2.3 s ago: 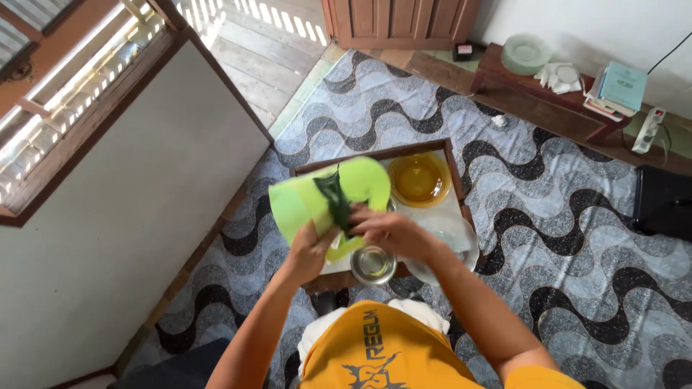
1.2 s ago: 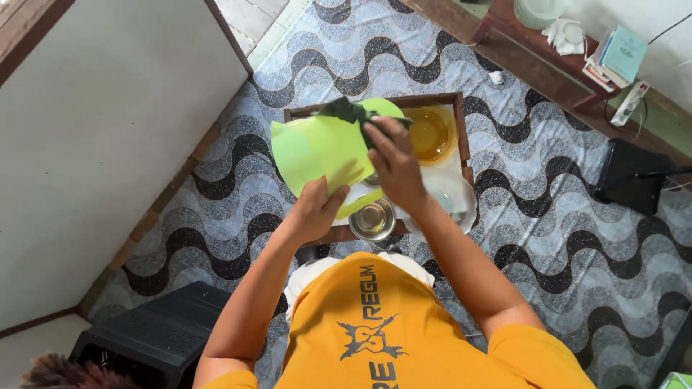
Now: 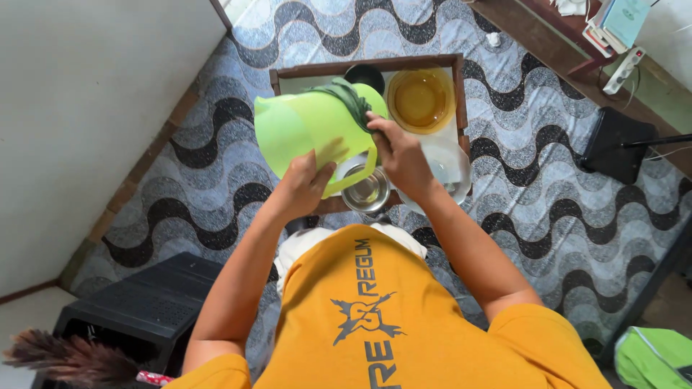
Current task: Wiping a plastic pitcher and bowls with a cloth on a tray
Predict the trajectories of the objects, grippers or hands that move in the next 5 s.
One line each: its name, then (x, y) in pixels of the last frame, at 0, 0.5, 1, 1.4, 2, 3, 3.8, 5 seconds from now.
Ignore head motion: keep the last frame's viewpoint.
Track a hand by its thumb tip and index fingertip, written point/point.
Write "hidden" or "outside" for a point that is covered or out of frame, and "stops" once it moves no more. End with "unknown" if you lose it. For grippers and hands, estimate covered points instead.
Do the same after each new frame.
lime green plastic pitcher: (319, 134) (317, 142) (316, 141) (323, 130) (319, 145) (319, 125) (326, 131) (333, 149)
dark green cloth: (353, 102) (393, 156) (397, 132) (343, 107) (352, 89) (316, 123) (302, 114) (321, 125)
left hand: (333, 166)/(337, 146) (331, 176)/(339, 156) (331, 180)/(342, 160) (332, 178)/(336, 164) (335, 184)/(333, 176) (323, 165)/(327, 155) (334, 173)/(336, 158) (312, 141)/(323, 133)
right hand: (378, 135)/(375, 119) (403, 149)/(401, 131) (410, 139)/(408, 124) (337, 139)/(334, 116) (352, 114)/(342, 96) (333, 145)/(324, 120) (325, 145)/(313, 116) (335, 146)/(327, 121)

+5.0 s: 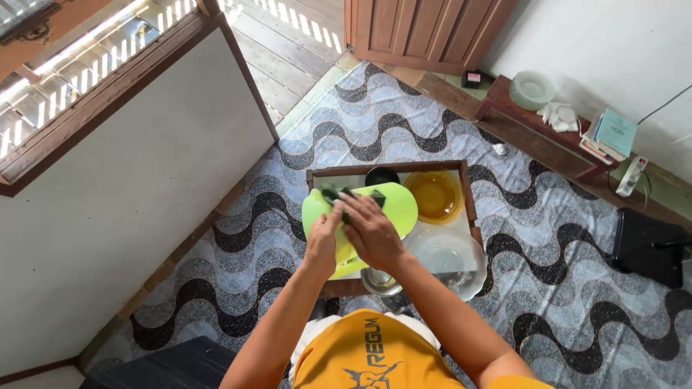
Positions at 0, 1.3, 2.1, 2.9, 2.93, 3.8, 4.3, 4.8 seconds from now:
lime green plastic pitcher: (357, 219) (357, 205) (359, 212) (361, 209) (356, 210) (356, 222) (351, 218) (351, 214)
dark green cloth: (348, 199) (396, 175) (422, 193) (368, 176) (373, 172) (372, 189) (395, 188) (384, 183)
left hand: (340, 212)/(349, 206) (363, 241)/(368, 215) (363, 238)/(364, 218) (365, 243)/(366, 228) (364, 243)/(367, 226) (350, 235)/(355, 215) (349, 240)/(350, 212) (351, 228)/(356, 213)
right hand: (359, 216)/(353, 195) (381, 200)/(380, 177) (417, 191)/(409, 189) (369, 202)/(363, 184) (381, 193)/(377, 178) (365, 207)/(358, 191) (391, 196)/(388, 191) (380, 207)/(379, 187)

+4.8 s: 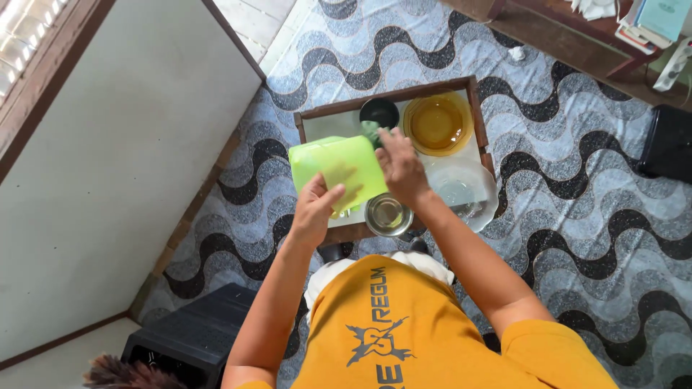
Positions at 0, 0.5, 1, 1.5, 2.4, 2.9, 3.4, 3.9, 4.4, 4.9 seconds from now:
dark green cloth: (373, 132) (324, 152) (387, 126) (327, 156) (359, 119) (366, 115) (419, 128) (368, 147) (324, 154) (348, 137)
left hand: (342, 186)/(346, 169) (348, 198)/(347, 170) (352, 199)/(351, 170) (354, 202)/(353, 170) (355, 199)/(352, 172) (357, 205)/(357, 177) (359, 210)/(361, 178) (352, 194)/(354, 180) (355, 202)/(358, 184) (355, 210)/(361, 186)
right hand: (371, 159)/(368, 137) (340, 171)/(330, 151) (387, 149)/(383, 132) (345, 179)/(332, 156) (364, 151)/(353, 136) (374, 137)/(367, 117) (418, 131)/(411, 125) (370, 161)/(366, 147) (349, 158)/(334, 148) (359, 146)/(361, 134)

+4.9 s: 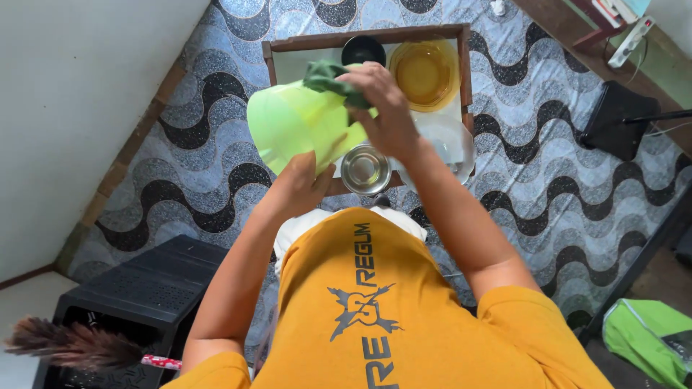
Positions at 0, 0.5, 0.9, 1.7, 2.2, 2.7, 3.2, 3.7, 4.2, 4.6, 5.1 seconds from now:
lime green plastic pitcher: (311, 123) (337, 145) (308, 106) (323, 139) (320, 146) (304, 116) (308, 113) (321, 129) (325, 140) (313, 131) (312, 124)
dark green cloth: (333, 82) (368, 109) (330, 89) (357, 80) (365, 84) (334, 80) (292, 90) (327, 72) (376, 90) (354, 87) (302, 90)
left hand: (331, 169)/(339, 142) (316, 136)/(334, 138) (335, 162)/(331, 139) (337, 188)/(336, 167) (309, 150)/(319, 142) (327, 155)/(328, 141) (331, 164)/(330, 154) (335, 177)/(342, 162) (334, 186)/(342, 162) (325, 146)/(332, 134) (329, 160)/(331, 142)
right hand: (346, 95)/(348, 80) (380, 99)/(374, 101) (346, 127)/(324, 101) (334, 102)/(331, 82) (361, 99)/(360, 95) (333, 111)/(319, 85) (316, 111)/(304, 83) (321, 87)/(318, 79) (373, 90)/(365, 103) (352, 102)/(351, 88) (325, 107)/(312, 80)

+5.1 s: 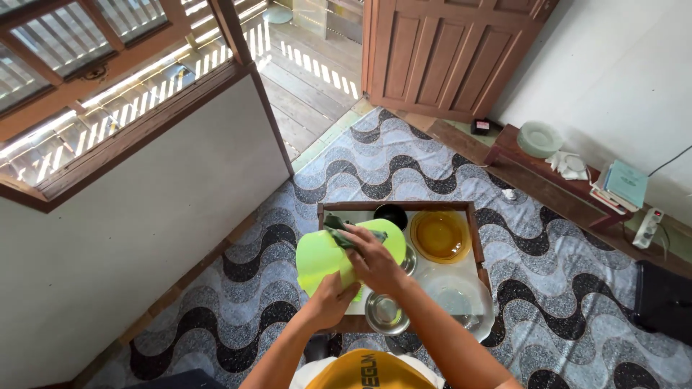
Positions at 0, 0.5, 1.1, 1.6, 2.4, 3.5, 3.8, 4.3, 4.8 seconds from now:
lime green plastic pitcher: (348, 255) (359, 261) (397, 268) (379, 255) (387, 276) (359, 293) (366, 297) (356, 285) (373, 290)
dark green cloth: (344, 230) (352, 227) (441, 231) (426, 242) (408, 236) hidden hidden (346, 267) (351, 276)
left hand: (358, 286)/(361, 272) (365, 281)/(366, 271) (375, 308)/(380, 296) (374, 298)/(379, 295) (346, 299)/(357, 292) (338, 333)/(339, 332) (344, 330)/(349, 330) (337, 319)/(343, 317) (343, 322)/(353, 319)
right hand: (359, 243)/(352, 224) (366, 239)/(363, 227) (427, 244)/(425, 238) (421, 253)/(416, 245) (406, 249)/(407, 240) (361, 289)/(358, 284) (362, 287)/(363, 284) (345, 272)/(343, 269) (359, 279)/(360, 278)

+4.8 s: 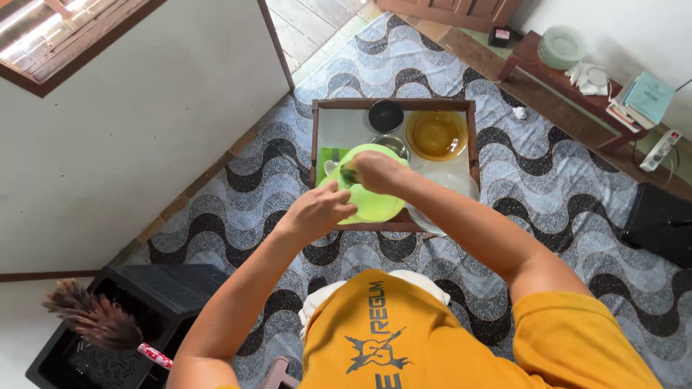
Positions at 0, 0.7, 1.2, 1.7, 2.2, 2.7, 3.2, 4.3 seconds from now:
lime green plastic pitcher: (370, 184) (355, 182) (382, 190) (387, 204) (388, 210) (383, 212) (379, 214) (384, 213)
dark green cloth: (347, 176) (345, 184) hidden hidden hidden (379, 226) hidden hidden
left hand: (338, 213)/(348, 210) (331, 210)/(336, 209) (358, 226)/(366, 224) (365, 233)/(370, 234) (363, 236)/(367, 237) (359, 239)/(364, 238) stops
right hand: (356, 179)/(356, 179) (368, 183)/(357, 182) (361, 207)/(360, 204) (362, 209)/(361, 209) (371, 227)/(371, 224) (368, 224)/(370, 220) (357, 212)/(353, 206) (353, 227)/(347, 224)

